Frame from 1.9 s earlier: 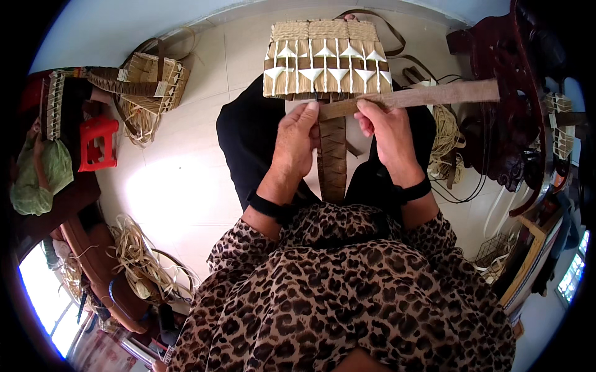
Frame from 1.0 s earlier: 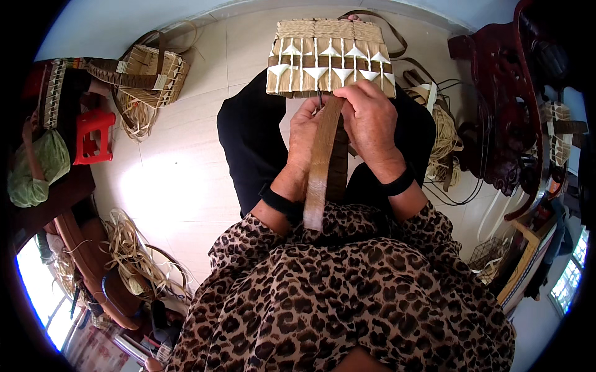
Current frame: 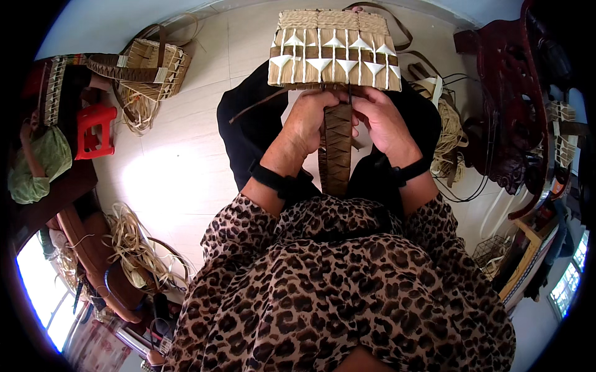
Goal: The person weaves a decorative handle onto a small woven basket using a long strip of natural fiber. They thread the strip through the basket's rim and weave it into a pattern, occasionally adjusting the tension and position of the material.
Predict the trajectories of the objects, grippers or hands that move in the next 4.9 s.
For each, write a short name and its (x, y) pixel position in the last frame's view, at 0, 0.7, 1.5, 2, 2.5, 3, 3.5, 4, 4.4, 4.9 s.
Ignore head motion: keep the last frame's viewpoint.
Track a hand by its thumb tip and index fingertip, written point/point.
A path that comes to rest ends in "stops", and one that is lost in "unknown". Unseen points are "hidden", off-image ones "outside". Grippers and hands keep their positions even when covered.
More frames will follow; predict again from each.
long flat brown fiber strip: (265, 100) (379, 98) (422, 77) (425, 80) (417, 82) (398, 52) (320, 72) (284, 82) (280, 82) (277, 83)
left hand: (335, 98)/(349, 99) (342, 99)/(352, 100) (343, 99)/(352, 100) (346, 102)/(354, 97) (347, 98)/(353, 96) (330, 93)/(339, 86) (326, 99)/(328, 85) (306, 80)/(312, 91) (299, 80)/(308, 92) (299, 82)/(307, 90)
right hand: (353, 96)/(342, 97) (394, 94)/(385, 98) (401, 71)/(392, 80) (385, 83)/(380, 96) (381, 85)/(378, 96) (350, 78)/(353, 92) (329, 89)/(334, 86) (365, 89)/(356, 88) (345, 86)/(337, 101) (341, 88)/(336, 104)

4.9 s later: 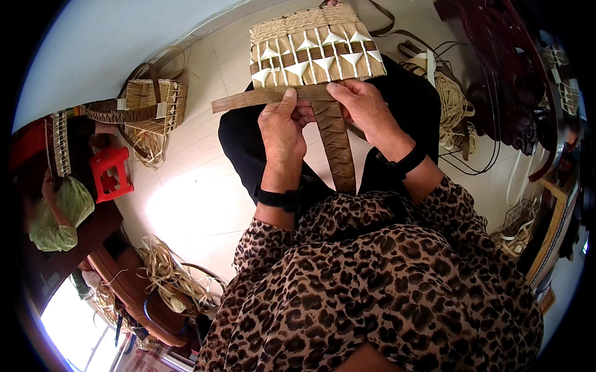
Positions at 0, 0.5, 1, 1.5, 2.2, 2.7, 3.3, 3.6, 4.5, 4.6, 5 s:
long flat brown fiber strip: (268, 96) (251, 91) (285, 38) (280, 52) (326, 73) (329, 77) (328, 90) (298, 104) (248, 100) (252, 105) (250, 100)
left hand: (289, 90)/(298, 95) (291, 89)/(297, 96) (297, 100)/(303, 94) (306, 94)/(312, 81) (319, 102)/(320, 84) (312, 103)/(317, 92) (301, 94)/(308, 88) (284, 104)/(297, 97) (221, 98)/(235, 99) (223, 104)/(236, 106) (233, 90)/(246, 98)
right hand: (330, 86)/(330, 102) (316, 91)/(316, 96) (319, 89)/(318, 100) (322, 93)/(319, 99) (325, 93)/(321, 101) (321, 86)/(319, 96) (319, 91)/(321, 99) (319, 91)/(321, 100) (322, 88)/(316, 96) (320, 89)/(315, 96) (315, 93)/(312, 99)

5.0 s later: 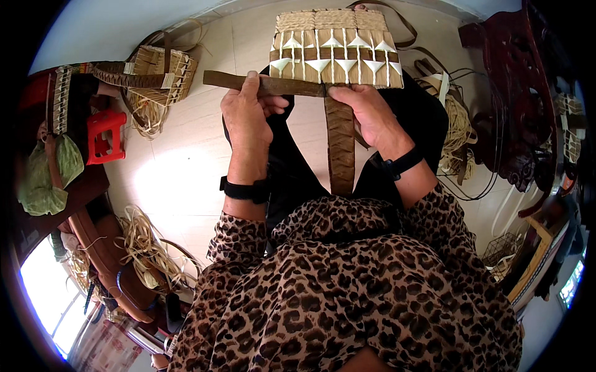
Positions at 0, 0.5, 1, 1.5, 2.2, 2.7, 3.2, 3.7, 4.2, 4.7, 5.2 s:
long flat brown fiber strip: (265, 85) (279, 71) (396, 92) (399, 100) (349, 99) (350, 96) (397, 103) (397, 101) (386, 90) (342, 106) (379, 128)
left hand: (251, 72)/(262, 83) (290, 59)/(305, 68) (311, 77)/(316, 78) (332, 79)/(351, 89) (325, 84)/(342, 86) (326, 82)/(344, 86) (306, 78)/(338, 85) (321, 81)/(346, 86) (324, 81)/(344, 85) (323, 91)/(336, 89) (326, 94)/(338, 91)
right hand: (332, 91)/(327, 96) (348, 105)/(354, 101) (358, 82)/(356, 85) (360, 85)/(361, 92) (353, 107)/(355, 100) (358, 108)/(358, 98) (363, 90)/(359, 95) (361, 90)/(359, 95) (352, 84)/(352, 84) (350, 119)/(351, 111) (355, 114)/(357, 109)

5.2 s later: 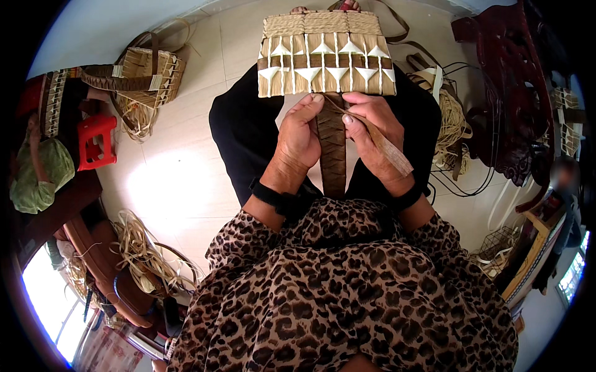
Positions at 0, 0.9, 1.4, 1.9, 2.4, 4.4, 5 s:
long flat brown fiber strip: (374, 134) (372, 131) (391, 117) (389, 107) (390, 103) (369, 103) (361, 101)
left hand: (318, 97)/(330, 94) (320, 97)/(334, 92) (325, 97)/(339, 101) stops
right hand: (349, 119)/(351, 114) (353, 115)/(352, 112) (361, 99)/(356, 105) (357, 99)/(351, 105) (363, 95)/(356, 102) (369, 99)/(361, 100) (365, 103)/(362, 106)

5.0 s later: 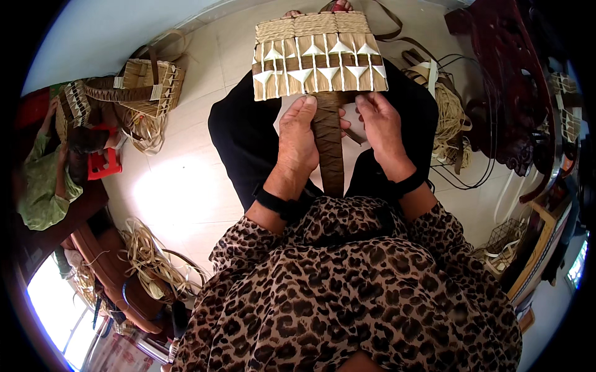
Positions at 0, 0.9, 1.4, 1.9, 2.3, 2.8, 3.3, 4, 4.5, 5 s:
long flat brown fiber strip: (354, 97) (284, 107) (283, 108) (277, 104) (280, 104) (280, 105) (280, 109) (285, 103) hidden hidden
left hand: (311, 98)/(329, 98) (295, 100)/(312, 98) (293, 97)/(301, 98) (287, 93)/(295, 93) (289, 94)/(296, 97) (288, 95)/(296, 97) (286, 100)/(296, 104) (297, 95)/(304, 102) (304, 102)/(301, 104) (309, 112)/(304, 110)
right hand: (357, 99)/(356, 102) (340, 94)/(325, 100) (339, 94)/(325, 102) (332, 101)/(324, 113) (325, 119)/(315, 123) (334, 96)/(325, 99) (332, 98)/(322, 101) (333, 96)/(326, 108) (326, 100)/(318, 89) (312, 97)/(316, 97)

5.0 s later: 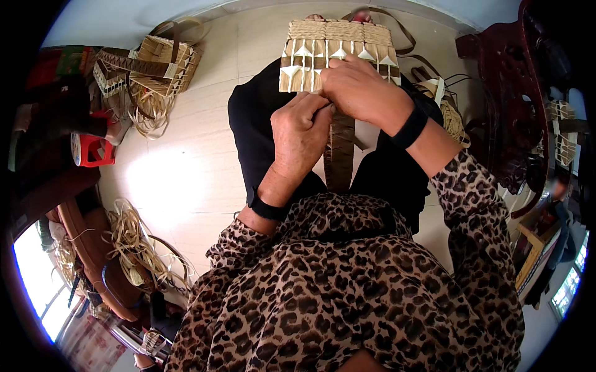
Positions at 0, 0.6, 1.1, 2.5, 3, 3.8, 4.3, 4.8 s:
small woven basket with white triangles and brown handle: (340, 58) (348, 50) (379, 41) (347, 110) (338, 147) (335, 149) (333, 153) (335, 155)
long flat brown fiber strip: hidden hidden (413, 26) (396, 87) (381, 110) (360, 110) (359, 119) (365, 124)
left hand: (330, 106)/(325, 103) (310, 97)/(311, 90) (194, 110)/(197, 100) (352, 100)/(354, 103) (327, 91)/(340, 84) (321, 97)/(329, 97) (324, 118)/(326, 110) (328, 120)/(333, 112)
right hand: (331, 95)/(334, 95) (363, 77)/(356, 71) (396, 44)/(397, 33) (377, 85)/(375, 96) (365, 110)/(358, 126) (353, 111)/(356, 107) (363, 119)/(373, 120) (368, 123)/(380, 128)

